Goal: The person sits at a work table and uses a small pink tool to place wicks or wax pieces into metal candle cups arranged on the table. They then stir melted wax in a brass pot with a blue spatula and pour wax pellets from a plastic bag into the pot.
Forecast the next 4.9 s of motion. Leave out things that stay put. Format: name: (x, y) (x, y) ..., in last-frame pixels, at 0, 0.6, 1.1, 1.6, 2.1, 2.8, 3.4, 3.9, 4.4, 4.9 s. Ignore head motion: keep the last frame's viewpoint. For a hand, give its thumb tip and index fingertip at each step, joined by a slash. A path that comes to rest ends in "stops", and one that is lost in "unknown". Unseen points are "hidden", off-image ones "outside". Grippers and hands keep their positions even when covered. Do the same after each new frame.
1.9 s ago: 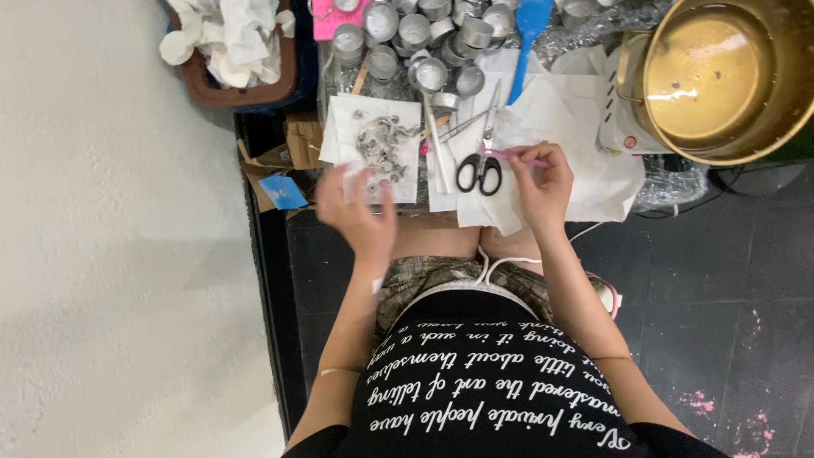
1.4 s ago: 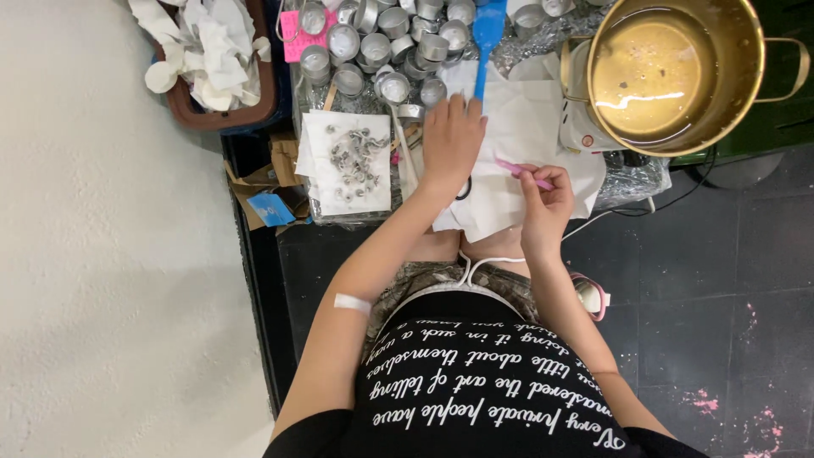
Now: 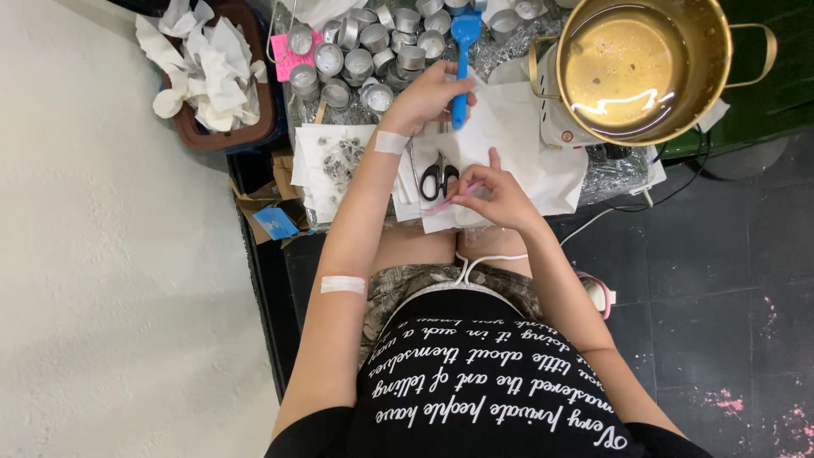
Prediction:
blue spatula: (463, 64) (431, 0) (433, 89) (548, 109) (610, 85) (615, 80) (619, 49) (616, 52) (615, 62) (620, 62)
pink tweezers: (453, 200) (455, 186) (502, 157) (567, 175) stops
left hand: (471, 81)/(466, 76) outside (395, 113)/(425, 122) (492, 159)/(501, 175) (543, 113)/(536, 117) (551, 96)/(545, 97) (545, 78)/(540, 81) (549, 85)/(538, 86) (552, 95)/(544, 93) (549, 99)/(537, 98)
right hand: (456, 200)/(467, 194) (456, 187)/(466, 184) (503, 169)/(517, 168) (571, 176)/(569, 167) (665, 38)/(638, 56) (661, 37)/(651, 56) (618, 58)/(671, 2) (635, 44)/(658, 6) (632, 49)/(646, 22) (642, 49)/(656, 42)

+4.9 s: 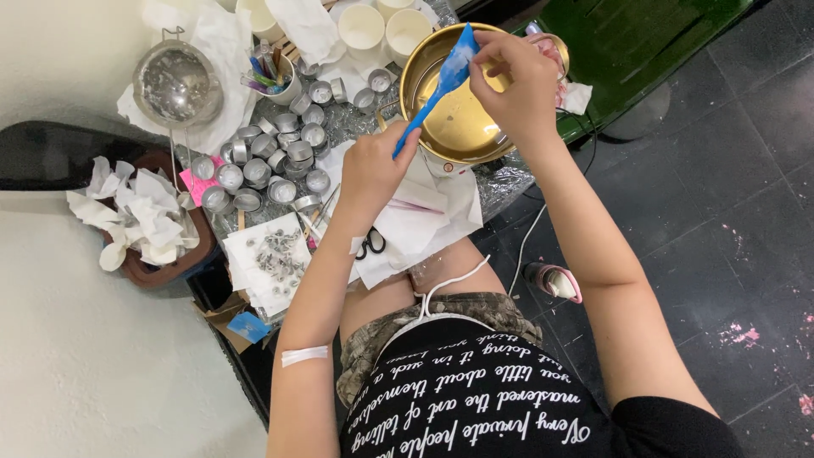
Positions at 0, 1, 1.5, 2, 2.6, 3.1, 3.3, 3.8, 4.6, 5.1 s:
blue spatula: (438, 94) (441, 106) (457, 95) (449, 87) (467, 88) (471, 101) (465, 105) (468, 105) (463, 85) (463, 90)
left hand: (418, 134)/(411, 135) (421, 140)/(413, 144) (434, 141)/(422, 137) (430, 135)/(419, 132) (446, 142)/(433, 129) (447, 143)/(442, 137) (444, 143)/(441, 136) (446, 138)/(432, 127) (438, 128)/(425, 127) (438, 132)/(422, 134)
right hand: (472, 65)/(479, 56) (513, 29)/(519, 23) (470, 77)/(477, 77) (489, 95)/(485, 78) (475, 83)/(485, 68) (501, 59)/(502, 34) (497, 52)/(483, 50) (501, 47)/(492, 60) (482, 79)/(484, 51) (476, 80)/(483, 71)

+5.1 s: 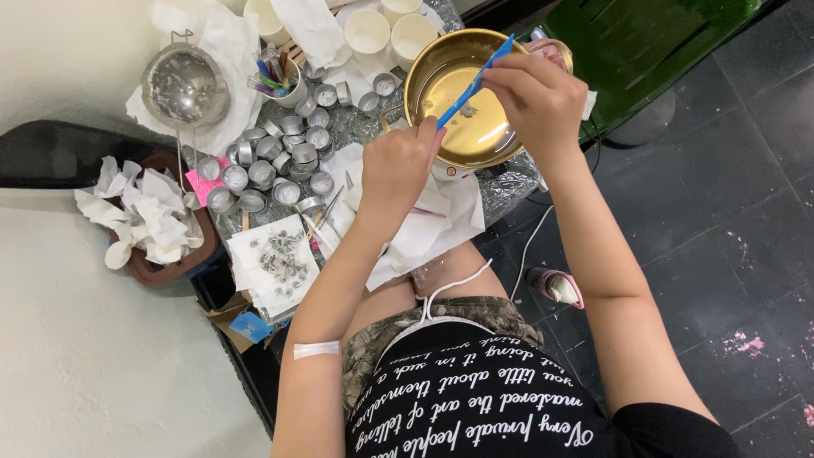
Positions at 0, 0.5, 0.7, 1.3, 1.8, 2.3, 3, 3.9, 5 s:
blue spatula: (469, 90) (465, 89) (465, 88) (466, 93) (462, 99) (462, 101) (486, 124) (472, 133) (471, 128)
left hand: (444, 133)/(428, 135) (443, 133)/(427, 133) (442, 130)/(428, 127) (443, 134)/(425, 140) (443, 130)/(431, 134) (451, 142)/(451, 141) (453, 153)/(454, 183) (443, 162)/(446, 192) (449, 164)/(442, 194)
right hand: (482, 81)/(489, 72) (477, 88)/(484, 76) (475, 91)/(479, 85) (482, 88)/(479, 90) (489, 94)/(496, 69) (497, 90)/(502, 83) (533, 61)/(516, 64) (525, 78)/(513, 64) (489, 115)/(495, 75)

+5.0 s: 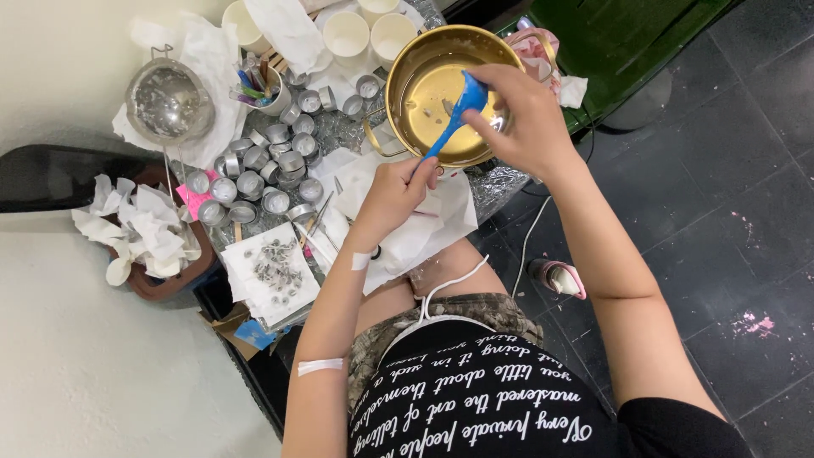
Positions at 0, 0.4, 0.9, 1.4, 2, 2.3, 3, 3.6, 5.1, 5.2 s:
blue spatula: (453, 125) (448, 117) (451, 110) (450, 109) (451, 108) (450, 107) (429, 110) (449, 110) (457, 112) (456, 113)
left hand: (434, 162)/(430, 193) (432, 162)/(427, 176) (435, 161)/(424, 172) (435, 160)/(427, 168) (433, 159)/(425, 171) (432, 158)/(427, 173) (415, 151)/(430, 179) (437, 153)/(449, 175) (444, 150)/(437, 151) (443, 148)/(434, 148)
right hand: (469, 111)/(472, 71) (461, 100)/(470, 68) (465, 87)/(473, 82) (482, 76)/(486, 70) (488, 69)/(488, 66) (503, 61)/(501, 63) (483, 93)/(477, 79) (449, 129)/(437, 120) (489, 99)/(479, 109) (485, 97)/(481, 99)

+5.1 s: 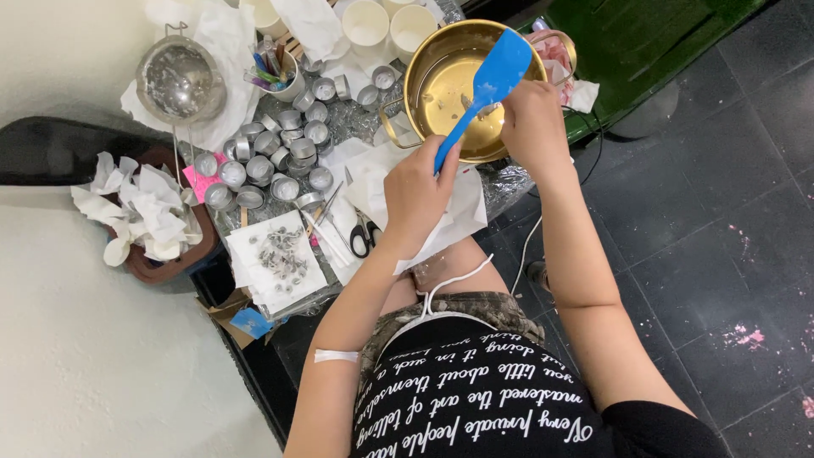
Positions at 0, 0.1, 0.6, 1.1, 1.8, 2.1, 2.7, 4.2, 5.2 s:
blue spatula: (472, 112) (471, 112) (462, 108) (368, 125) (348, 202) (366, 184) (332, 211) (376, 167) (377, 216)
pink tweezers: (434, 209) (434, 209) (434, 209) (434, 209) (434, 209) (415, 193) (411, 186) (425, 178) (345, 235)
black-handled scissors: (361, 225) (361, 225) (361, 225) (361, 225) (361, 225) (368, 224) (340, 244) (355, 246) (355, 246)
white paper towel: (452, 211) (452, 211) (452, 211) (452, 211) (452, 211) (452, 211) (452, 211) (367, 210) (392, 204)
left hand: (459, 148)/(450, 149) (458, 147)/(448, 146) (447, 145)/(439, 146) (371, 168)/(374, 158) (384, 232)/(361, 229) (388, 221)/(368, 219) (361, 248)/(339, 243) (398, 203)/(369, 190) (395, 245)/(376, 234)
right hand: (505, 101)/(494, 110) (500, 98)/(496, 100) (490, 93)/(508, 108) (521, 95)/(504, 56) (477, 132)/(477, 130) (426, 204)/(419, 189) (407, 200)/(416, 184) (424, 179)/(424, 170) (388, 210)/(375, 175)

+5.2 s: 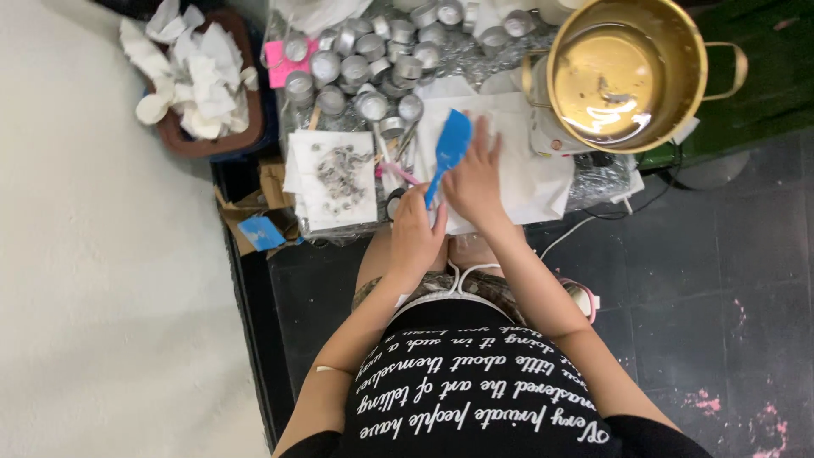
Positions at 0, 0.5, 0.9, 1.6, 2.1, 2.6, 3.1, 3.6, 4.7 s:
blue spatula: (440, 172) (440, 132) (492, 87) (475, 41) (371, 40) (378, 49) (412, 19) (425, 13) (436, 12)
brass pot: (627, 74) (627, 74) (604, 91) (602, 90) (508, 122) (475, 144) (478, 138) stops
white paper towel: (502, 163) (557, 187) stops
black hot plate knob: hidden hidden hidden hidden hidden (604, 153) (604, 153) (603, 156) (623, 144)
left hand: (446, 208)/(432, 189) (458, 180)/(446, 175) (520, 139)/(498, 138) (499, 91)/(483, 99) (402, 99)/(389, 107) (389, 103)/(376, 105) (412, 64)/(398, 52) (420, 54)/(409, 36) (431, 49)/(420, 25)
right hand: (443, 171)/(448, 130) (599, 191)/(592, 189) (755, 77)/(731, 82) (707, 82)/(692, 99) (598, 147)/(594, 156) (547, 193)/(544, 197) (527, 216)/(524, 222) (600, 170)/(620, 148) (607, 154)/(624, 151)

